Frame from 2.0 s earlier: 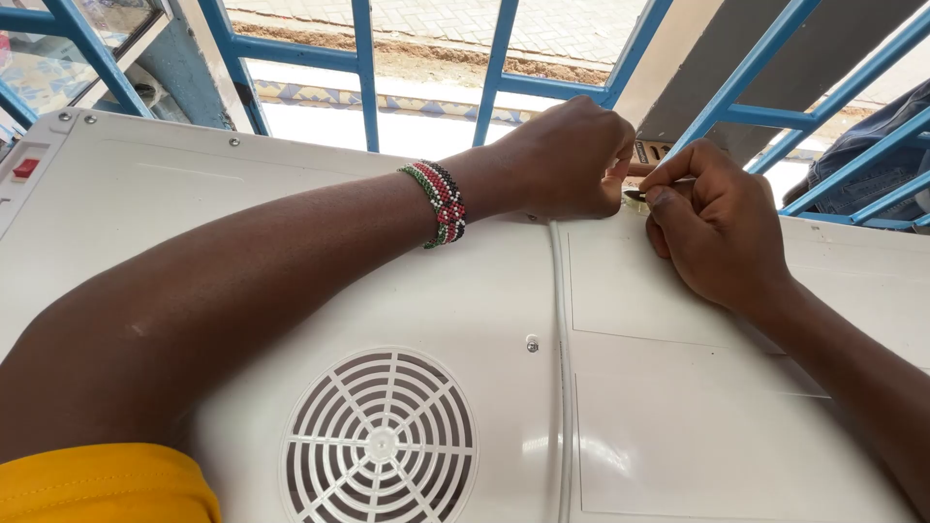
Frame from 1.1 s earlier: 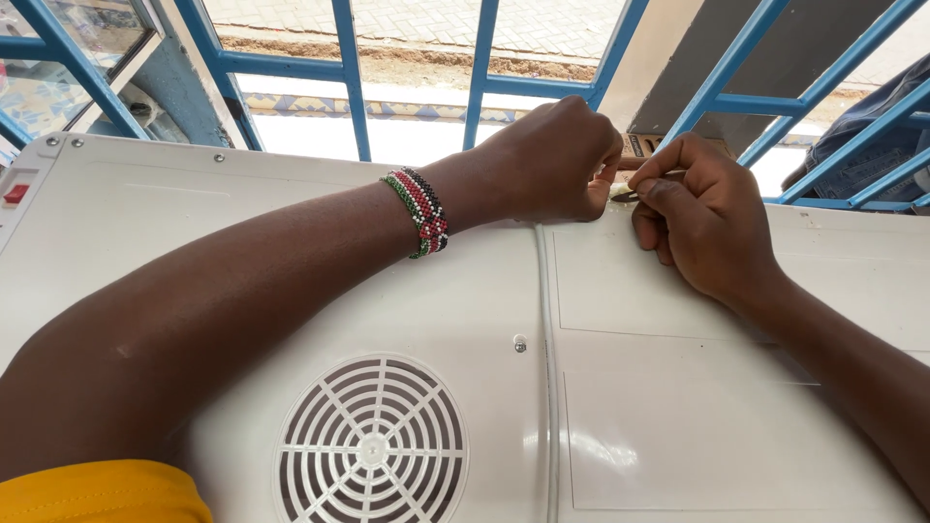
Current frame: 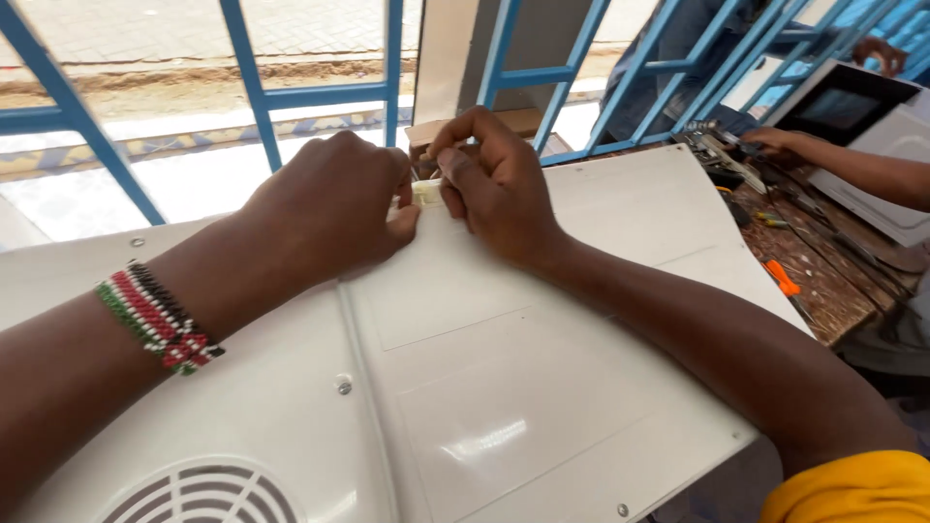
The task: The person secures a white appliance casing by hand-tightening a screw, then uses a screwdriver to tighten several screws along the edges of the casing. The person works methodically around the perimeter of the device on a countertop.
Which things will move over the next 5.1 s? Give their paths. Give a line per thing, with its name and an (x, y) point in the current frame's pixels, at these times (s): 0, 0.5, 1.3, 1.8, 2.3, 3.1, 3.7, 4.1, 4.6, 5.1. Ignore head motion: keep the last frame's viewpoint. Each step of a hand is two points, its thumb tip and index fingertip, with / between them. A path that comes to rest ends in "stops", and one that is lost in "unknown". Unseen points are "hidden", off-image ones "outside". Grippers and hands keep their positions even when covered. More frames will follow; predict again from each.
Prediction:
small metal blade tool: hidden hidden hidden (424, 177) (415, 192) (416, 188) (444, 213) (422, 184) (431, 182) (429, 180)
left hand: (408, 210)/(397, 201) (400, 208)/(385, 211) (409, 202)/(393, 190) (395, 205)/(417, 206) (404, 198)/(386, 203) (406, 203)/(391, 204) (411, 202)/(386, 207) (391, 189)/(387, 200) (402, 165)/(379, 185) (398, 182)/(387, 185)
right hand: (453, 156)/(430, 152) (408, 191)/(399, 166) (424, 159)/(419, 157) (439, 169)/(432, 168) (429, 173)/(418, 185) (423, 168)/(416, 190) (445, 184)/(435, 201) (440, 159)/(421, 169) (450, 154)/(428, 161) (444, 156)/(428, 166)

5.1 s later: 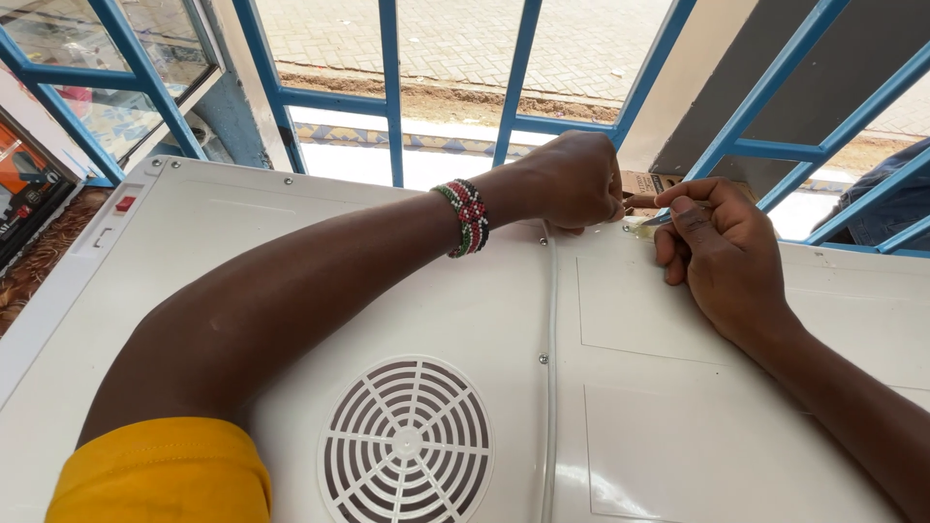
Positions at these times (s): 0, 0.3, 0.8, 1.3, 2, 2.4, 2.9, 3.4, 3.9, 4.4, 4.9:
small metal blade tool: (657, 219) (656, 219) (655, 221) (657, 223) (657, 215) (650, 209) (644, 211) (638, 213) (639, 218) (642, 217) (633, 221)
left hand: (625, 214)/(612, 214) (593, 176)/(583, 184) (565, 168)/(573, 183) (617, 172)/(597, 190) (625, 223)/(588, 222) (618, 210)/(587, 211) (601, 204)/(605, 200) (619, 204)/(609, 211) (615, 197)/(613, 207) (611, 200)/(610, 207) (597, 167)/(596, 181)
right hand: (681, 202)/(660, 207) (681, 202)/(660, 207) (678, 202)/(659, 210) (680, 205)/(661, 212) (682, 204)/(664, 207) (667, 205)/(666, 207) (671, 206)/(660, 209) (656, 200)/(634, 201) (659, 205)/(634, 203) (670, 203)/(646, 201) (655, 205)/(633, 207)

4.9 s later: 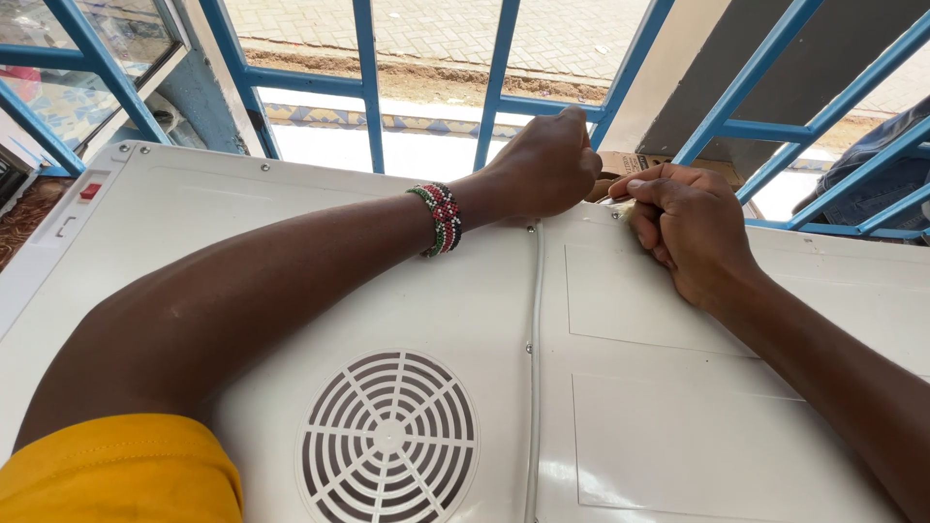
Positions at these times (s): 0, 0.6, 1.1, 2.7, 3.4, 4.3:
small metal blade tool: (616, 200) (615, 192) (616, 195) hidden hidden outside
left hand: (580, 145)/(579, 160) (619, 132)/(578, 175) (588, 194)/(590, 195) outside outside outside
right hand: (639, 184)/(617, 186) (644, 184)/(616, 178) (645, 185)/(619, 182) outside outside outside

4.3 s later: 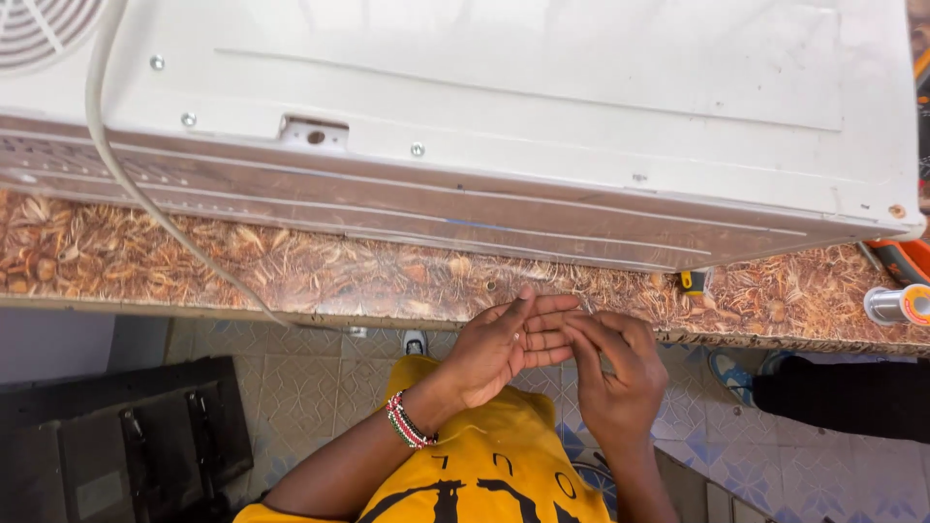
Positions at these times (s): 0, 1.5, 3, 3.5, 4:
black and yellow screwdriver: (693, 282) (693, 282) (693, 282) outside hidden
left hand: (530, 291)/(576, 303) (615, 346)/(625, 352) (561, 314)/(573, 324) (311, 243)/(333, 253) (447, 89)/outside
right hand: (574, 330)/(574, 316) (656, 372)/(655, 365) (762, 285)/(782, 261) outside unknown

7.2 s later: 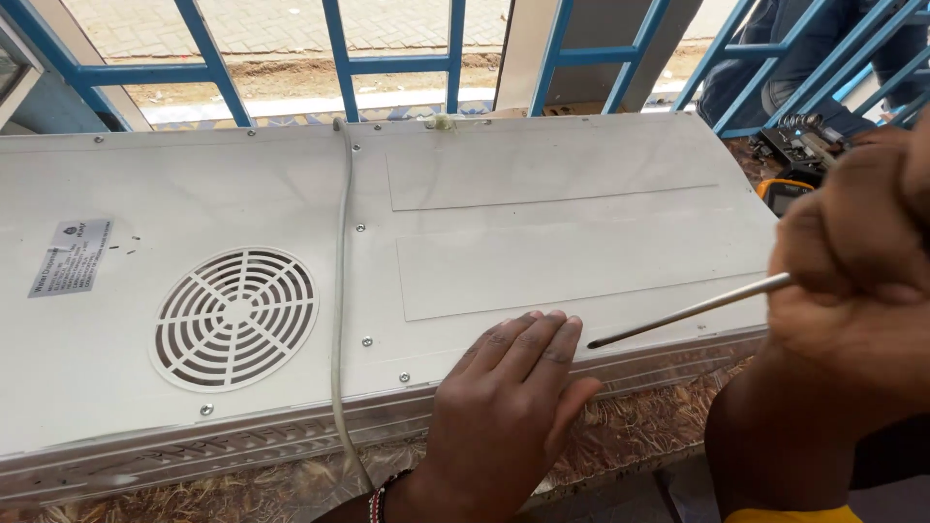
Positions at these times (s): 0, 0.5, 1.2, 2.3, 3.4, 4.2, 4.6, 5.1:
black and yellow screwdriver: (770, 285) (783, 213) (903, 141) outside (915, 210) outside (820, 194) (872, 210)
left hand: (603, 378)/(579, 325) (598, 364)/(577, 337) (601, 348)/(581, 343) (607, 352)/(615, 330) (632, 350)/(603, 330) (630, 357)/(623, 335) (617, 337)/(580, 338) (591, 357)/(584, 343)
right hand: outside outside/(806, 100) unknown

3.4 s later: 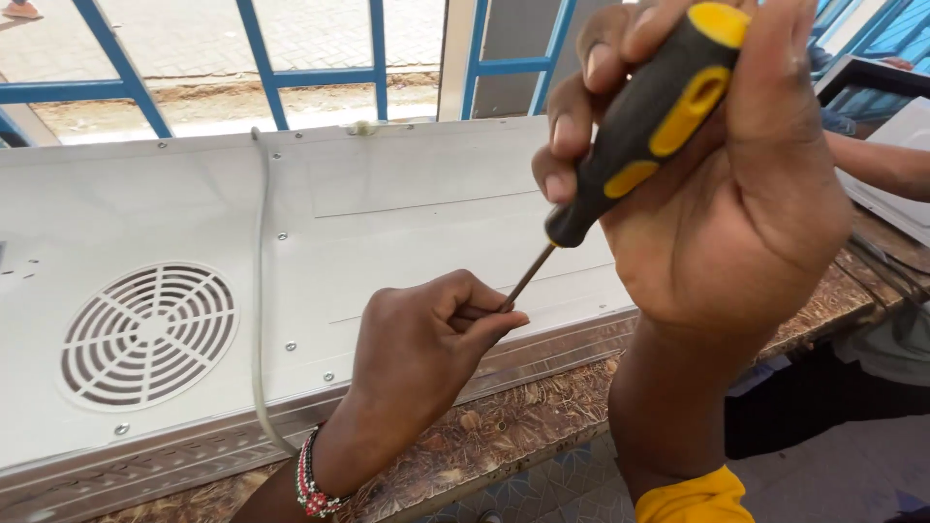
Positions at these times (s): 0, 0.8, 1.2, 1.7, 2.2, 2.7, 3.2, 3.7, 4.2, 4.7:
black and yellow screwdriver: (618, 167) (683, 163) (636, 171) (674, 181) (681, 191) (588, 216) (423, 229) (331, 259) (188, 246) (258, 214)
left hand: (529, 324)/(504, 309) (525, 330)/(521, 312) (520, 316)/(486, 320) (501, 337)/(496, 326) (523, 392)/(496, 398) (471, 443)/(467, 465) (381, 440)/(393, 490) (357, 481)/(376, 507) (271, 389)/(309, 313) (272, 370)/(342, 366)
right hand: (789, 30)/(632, 56) outside/(657, 12) (509, 284)/(514, 285) (544, 281)/(510, 292) (650, 225)/(558, 173) (624, 117)/(586, 100) (475, 101)/(496, 147) (344, 81)/(322, 75) (131, 170)/(186, 188) (222, 132)/(212, 77)

